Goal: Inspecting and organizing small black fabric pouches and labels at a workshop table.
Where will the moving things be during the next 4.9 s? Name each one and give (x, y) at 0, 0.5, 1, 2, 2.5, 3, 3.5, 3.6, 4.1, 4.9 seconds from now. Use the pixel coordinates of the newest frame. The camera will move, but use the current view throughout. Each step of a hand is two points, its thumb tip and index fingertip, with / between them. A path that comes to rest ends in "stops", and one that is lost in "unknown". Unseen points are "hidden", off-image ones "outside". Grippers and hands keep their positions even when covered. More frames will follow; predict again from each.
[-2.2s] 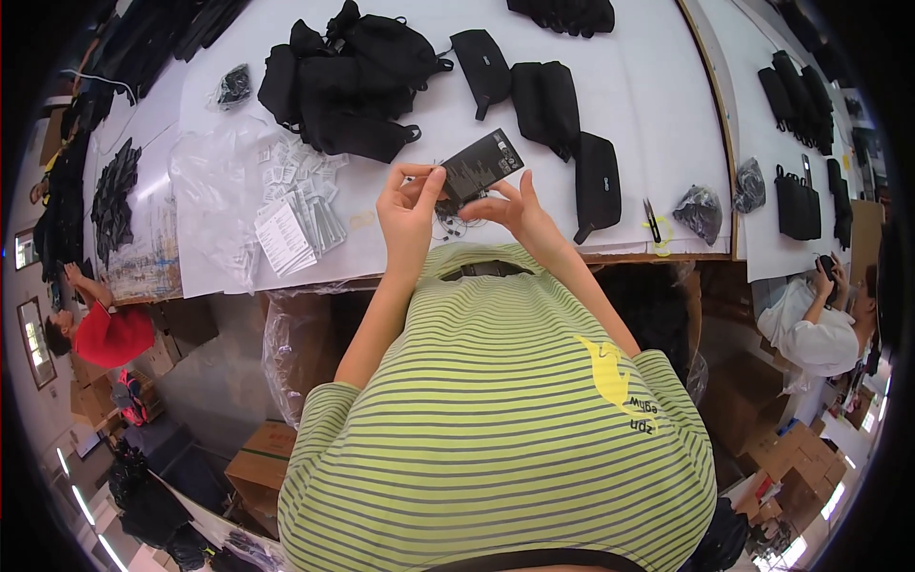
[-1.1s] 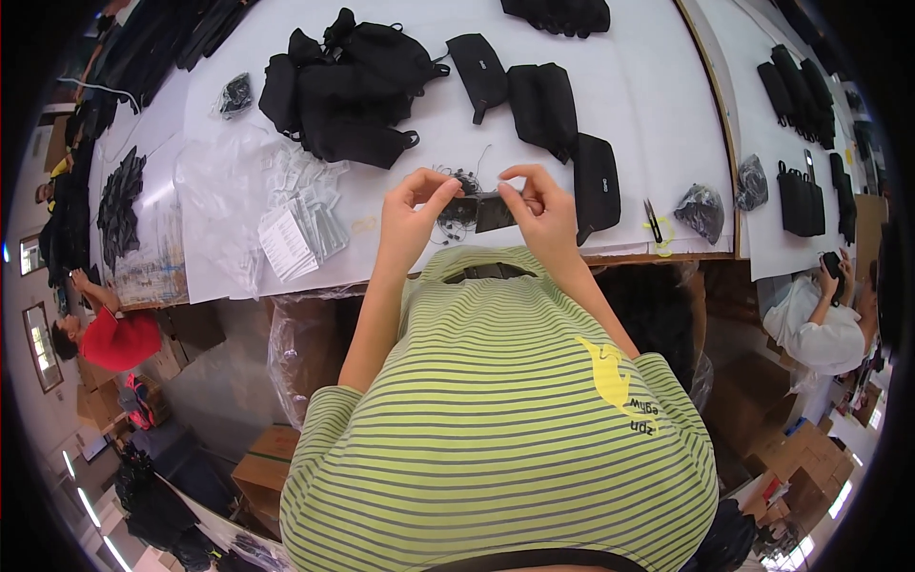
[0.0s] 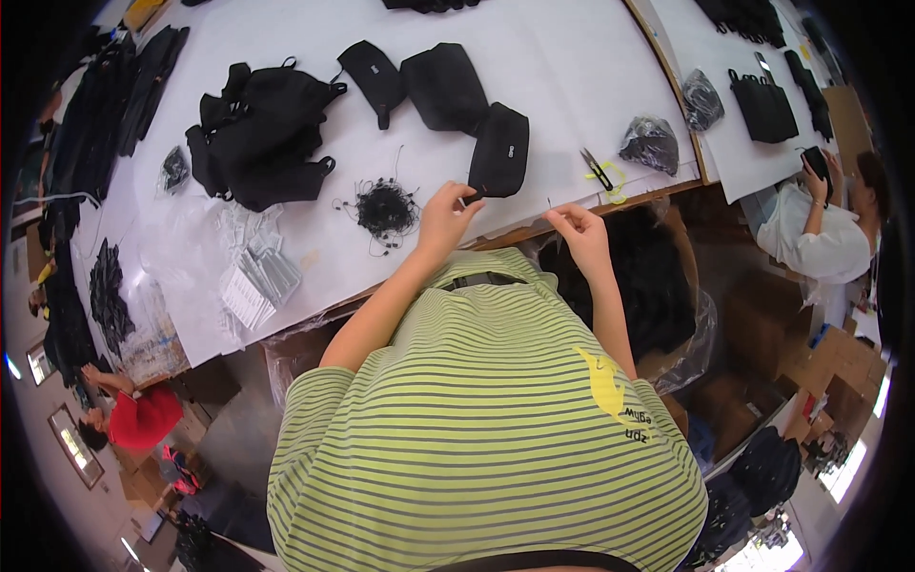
black fabric zip pouch: (499, 152) (351, 246) (328, 271) (342, 318) (369, 325) (381, 309) (369, 312) (366, 314) (355, 338) (358, 342)
black and white hang tag with string: (507, 181) (500, 134) (516, 142) stops
black thread snips with yellow ribbon: (596, 169) (596, 169) (596, 169) (596, 169) (596, 169) (597, 165) (597, 150) (584, 135) (449, 245) (421, 263)
left hand: (481, 208)/(471, 201) (343, 243)/(338, 238) (259, 256)/(241, 246) (336, 260)/(333, 250) (377, 275)/(376, 270) (385, 259)/(391, 254) (383, 260)/(390, 254) (382, 261)/(390, 257) (380, 294)/(388, 285) (381, 300)/(387, 291)
right hand: (550, 214)/(548, 219) (481, 135)/(491, 108) (346, 259)/(341, 244) (354, 240)/(352, 226) (394, 239)/(393, 236) (595, 177)/(608, 172) (590, 157)/(604, 152) (578, 139)/(589, 133) (442, 271)/(441, 238) (420, 280)/(423, 251)

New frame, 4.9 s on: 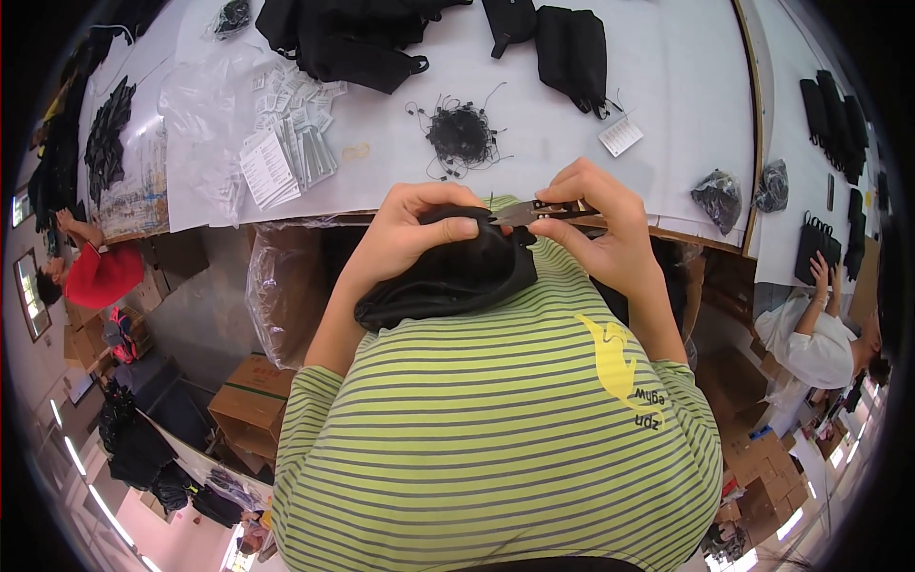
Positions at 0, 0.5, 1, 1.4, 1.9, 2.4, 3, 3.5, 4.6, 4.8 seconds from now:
black fabric zip pouch: (450, 272) (451, 267) (453, 252) (431, 206) (436, 157) (449, 117) (459, 142) (435, 139) (466, 136) (436, 141)
black and white hang tag with string: (620, 136) (620, 136) (620, 136) (620, 136) (620, 136) (620, 136) (615, 138) (606, 151) (550, 180) (501, 212)
black thread snips with yellow ribbon: (543, 212) (544, 210) (575, 143) (598, 170) (601, 177) stops
left hand: (477, 230)/(483, 223) (480, 223)/(492, 218) (472, 209)/(481, 200) (439, 169)/(435, 153) (396, 126)/(379, 121) (454, 177)/(444, 145) (444, 167)/(434, 162) (415, 159)/(405, 158) (444, 165)/(438, 143) (437, 150)/(424, 133)
right hand: (533, 228)/(551, 201) (533, 224)/(549, 199) (569, 157)/(580, 148) (595, 172)/(613, 170) (470, 163)/(471, 146) (470, 152)/(470, 150) (621, 109)/(612, 106) (612, 132)/(625, 129) (507, 106)/(508, 109) (453, 139)/(456, 141)

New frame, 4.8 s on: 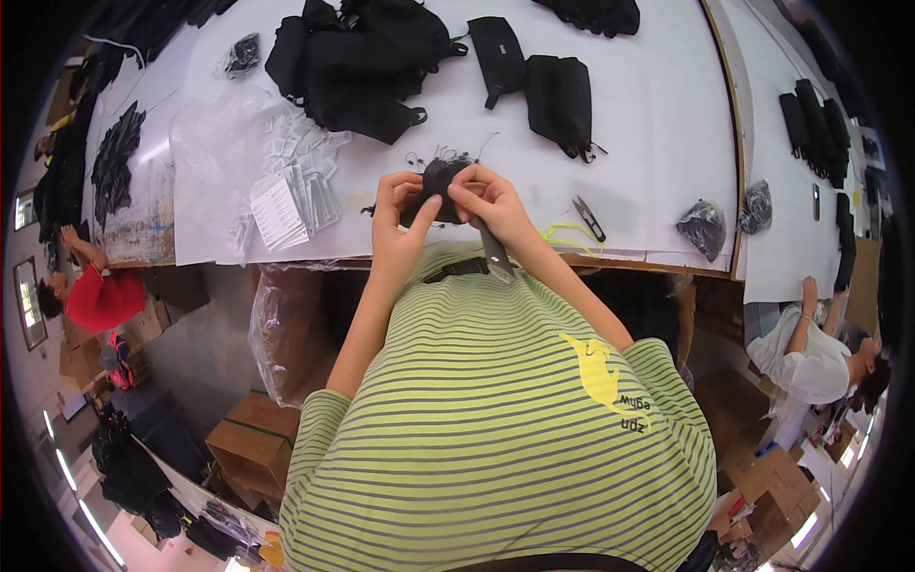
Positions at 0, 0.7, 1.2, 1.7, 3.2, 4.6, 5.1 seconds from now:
black fabric zip pouch: (436, 193) (418, 219) (390, 206) hidden (436, 221) (477, 199) (433, 216)
black and white hang tag with string: (496, 257) (470, 282) (470, 236) (440, 247) (459, 240) (557, 192) (497, 191)
left hand: (437, 201)/(425, 185) (423, 221)/(426, 213) (399, 230)/(396, 225) (393, 220)/(398, 219) (454, 214)/(457, 217) (458, 225)/(448, 215) (407, 253)/(419, 215)
right hand: (451, 191)/(453, 193) (434, 228)/(438, 220) (475, 197)/(477, 189) (471, 191)/(459, 194) (460, 195)/(461, 187) (631, 143)/(619, 129) (475, 243)/(452, 206)

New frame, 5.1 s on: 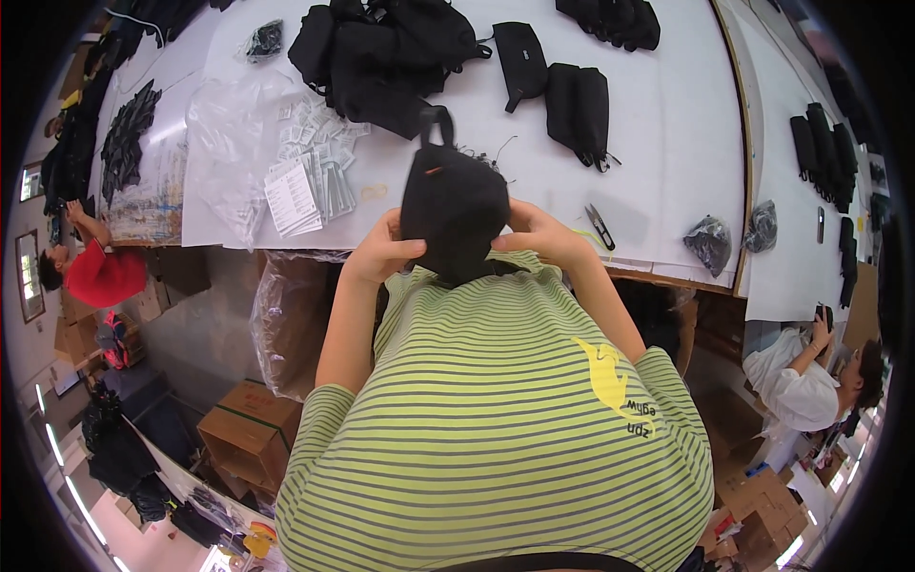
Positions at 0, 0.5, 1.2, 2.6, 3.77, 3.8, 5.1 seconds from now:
black fabric zip pouch: (452, 212) (438, 243) (417, 212) (487, 223) (461, 168) (453, 162) (474, 193)
black and white hang tag with string: (513, 187) (459, 184) (567, 179) hidden hidden hidden hidden
left hand: (424, 247)/(437, 210) (396, 251)/(448, 199) (394, 199)/(410, 181) (462, 165)/(462, 171) (421, 168)/(395, 147) (402, 164)/(371, 145) (483, 206)/(482, 170)
right hand: (493, 241)/(471, 204) (438, 204)/(427, 122) (551, 179)/(547, 175) (517, 245)/(530, 231) (499, 197)/(508, 185) (496, 194)/(505, 181) (522, 114)/(530, 98)

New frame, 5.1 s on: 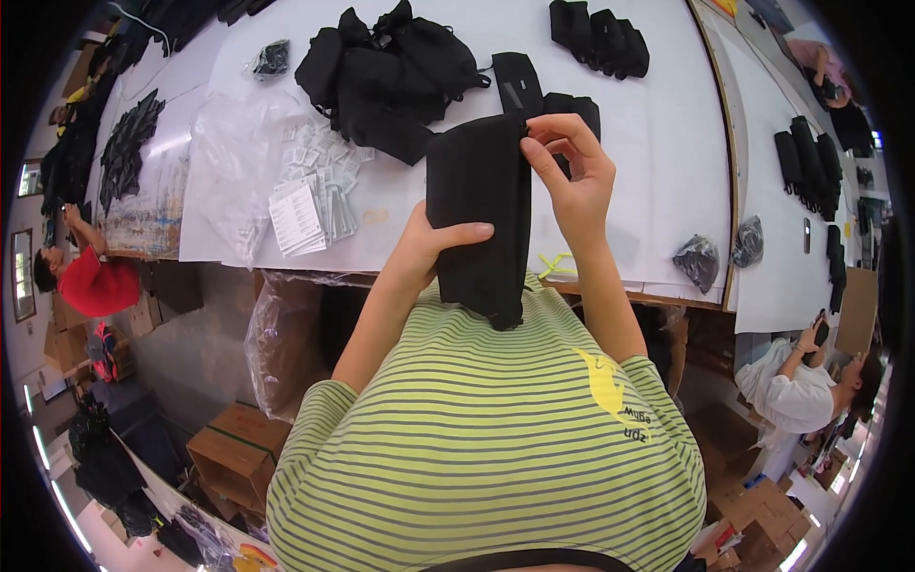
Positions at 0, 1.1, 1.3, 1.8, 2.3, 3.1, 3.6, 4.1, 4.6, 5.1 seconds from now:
black fabric zip pouch: (480, 214) (458, 204) (435, 192) (411, 158) (447, 166) (457, 213) (478, 219) (628, 132) (601, 140) (603, 143)
left hand: (489, 227)/(486, 194) (460, 204)/(465, 177) (425, 186)/(447, 174) (388, 151)/(411, 139) (401, 163)/(392, 150) (424, 215)/(419, 181) (444, 192)/(440, 174) (387, 221)/(392, 228) (444, 240)/(437, 230) (446, 249)/(435, 239)
right hand: (526, 142)/(533, 126) (503, 192)/(515, 183) (485, 244)/(496, 232) (523, 199)/(531, 171) (490, 222)/(478, 207) (519, 200)/(516, 188) (511, 203)/(511, 194) (620, 167)/(634, 149) (597, 193)/(619, 165) (498, 224)/(493, 216)

